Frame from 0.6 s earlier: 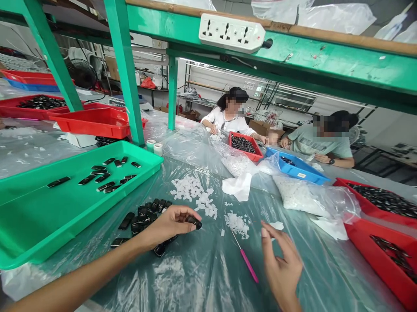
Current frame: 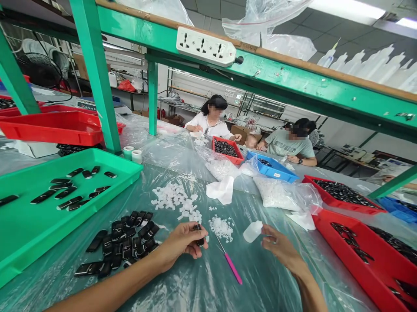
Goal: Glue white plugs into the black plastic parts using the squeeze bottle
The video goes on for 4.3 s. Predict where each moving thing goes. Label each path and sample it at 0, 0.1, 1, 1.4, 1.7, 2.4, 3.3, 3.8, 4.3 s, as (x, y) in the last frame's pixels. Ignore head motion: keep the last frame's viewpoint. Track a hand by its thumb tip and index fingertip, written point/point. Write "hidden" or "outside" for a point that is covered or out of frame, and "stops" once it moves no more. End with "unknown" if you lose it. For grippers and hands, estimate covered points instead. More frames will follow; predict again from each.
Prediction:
translucent squeeze bottle: (253, 231) (252, 231) (243, 232) (240, 234) (235, 236) (229, 248) (231, 250) (230, 251) (228, 253)
black plastic part: (199, 236) (200, 237) (197, 241) (198, 237) (196, 243) (198, 246) (198, 247) (198, 247) (197, 251)
left hand: (210, 229)/(207, 237) (210, 232)/(209, 236) (197, 224)/(208, 237) (204, 240)/(208, 239) (204, 248)/(210, 238) (204, 251)/(209, 240) (204, 252)/(210, 241) (203, 253)/(209, 246) (205, 260)/(208, 257)
right hand: (264, 239)/(261, 225) (256, 239)/(255, 227) (243, 233)/(238, 220) (243, 228)/(236, 231) (239, 230)/(231, 232) (228, 241)/(225, 240) (227, 245)/(227, 242) (225, 246)/(227, 243) (224, 249)/(225, 245)

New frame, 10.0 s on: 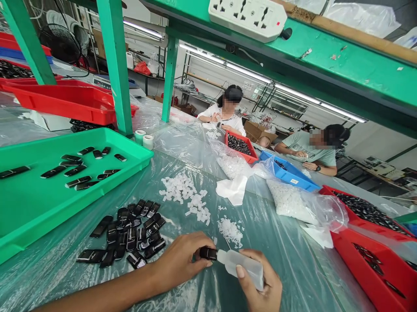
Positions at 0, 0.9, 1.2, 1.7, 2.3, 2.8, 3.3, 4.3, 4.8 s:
left hand: (213, 262)/(216, 257) (210, 257)/(221, 257) (212, 259)/(219, 261) (213, 260)/(220, 264) (214, 261)/(223, 262) (214, 260)/(219, 261) (213, 265)/(213, 261) stops
right hand: (239, 265)/(241, 257) (239, 265)/(241, 259) (241, 266)/(241, 258) (239, 267)/(240, 258) (240, 266)/(240, 259) (237, 268)/(240, 260) (235, 272)/(240, 262) (240, 263)/(242, 256) (238, 264)/(241, 259)

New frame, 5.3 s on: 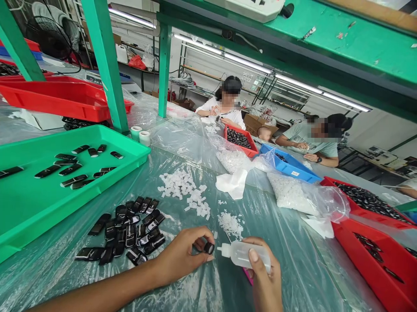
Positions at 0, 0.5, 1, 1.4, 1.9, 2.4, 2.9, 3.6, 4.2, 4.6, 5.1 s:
translucent squeeze bottle: (247, 255) (246, 254) (241, 266) (243, 261) (243, 263) (250, 253) (246, 251) (242, 256) (246, 248) (260, 227) (265, 233)
left hand: (213, 257)/(215, 249) (215, 260)/(216, 252) (208, 258)/(208, 255) (210, 253)/(217, 250) (208, 251)/(214, 254) (209, 251)/(225, 241) (215, 259)/(221, 247) (215, 266)/(213, 256) (218, 261)/(221, 250) (216, 262)/(220, 248) (215, 259)/(220, 253)
right hand: (250, 248)/(245, 244) (248, 246)/(242, 245) (237, 265)/(239, 258) (240, 260)/(242, 253) (237, 261)/(241, 255) (261, 244)/(247, 243) (254, 241)/(243, 244) (242, 251)/(241, 247) (256, 240)/(243, 237) (257, 231)/(258, 220) (261, 231)/(268, 220)

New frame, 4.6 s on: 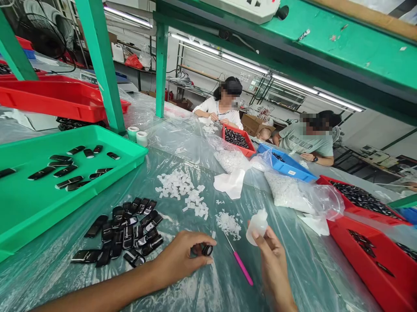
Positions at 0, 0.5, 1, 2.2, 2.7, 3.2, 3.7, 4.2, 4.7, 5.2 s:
pink-handled needle tool: (240, 263) (240, 263) (235, 252) (253, 255) (243, 258) (238, 271) (236, 287) (245, 246) (241, 265) (238, 269)
left hand: (214, 261)/(219, 248) (213, 258)/(218, 253) (212, 248)/(215, 242) (208, 257)/(221, 256) (207, 257)/(221, 257) (210, 256)/(221, 253) (211, 255)/(221, 252) (207, 254)/(222, 251) (204, 256)/(223, 254) (207, 257)/(223, 255)
right hand: (254, 230)/(255, 219) (259, 230)/(266, 219) (233, 251)/(236, 256) (249, 259)/(236, 259) (241, 261)/(228, 260) (236, 269)/(224, 268) (232, 280)/(220, 274) (242, 254)/(240, 254) (237, 265)/(229, 259) (234, 267)/(225, 262)

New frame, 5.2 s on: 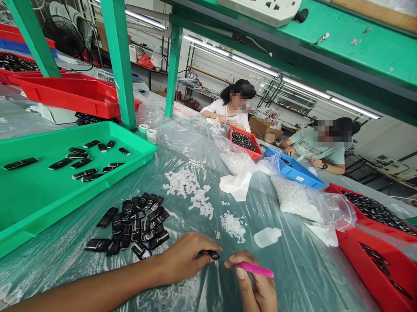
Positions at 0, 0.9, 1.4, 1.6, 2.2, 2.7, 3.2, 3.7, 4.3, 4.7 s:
black plastic part: (211, 254) (211, 251) (211, 252) (210, 252) (206, 232) (209, 232) (215, 246) (217, 245) (216, 241) (213, 238)
pink-handled needle tool: (250, 268) (250, 287) (272, 283) (278, 280) (259, 266) (270, 280) (270, 280) (270, 280) (270, 280) (250, 251)
small white plug: (218, 235) (218, 235) (218, 235) (218, 235) (218, 235) (222, 236) (227, 238) (222, 241) (219, 239) (217, 237)
left hand: (211, 256)/(227, 255) (216, 255)/(229, 248) (213, 254)/(228, 254) (212, 255)/(227, 253) (216, 237)/(219, 235) (220, 243)/(222, 229) (225, 252)/(227, 259) (222, 249)/(214, 270) (224, 246)/(221, 261) (222, 244)/(225, 248)
right hand: (240, 268)/(231, 262) (239, 280)/(229, 269) (256, 279)/(246, 269) (265, 277)/(257, 271) (264, 267)/(271, 276) (222, 243)/(213, 234) (231, 244)/(226, 236) (226, 248)/(221, 237) (236, 241)/(229, 233) (245, 243)/(237, 245)

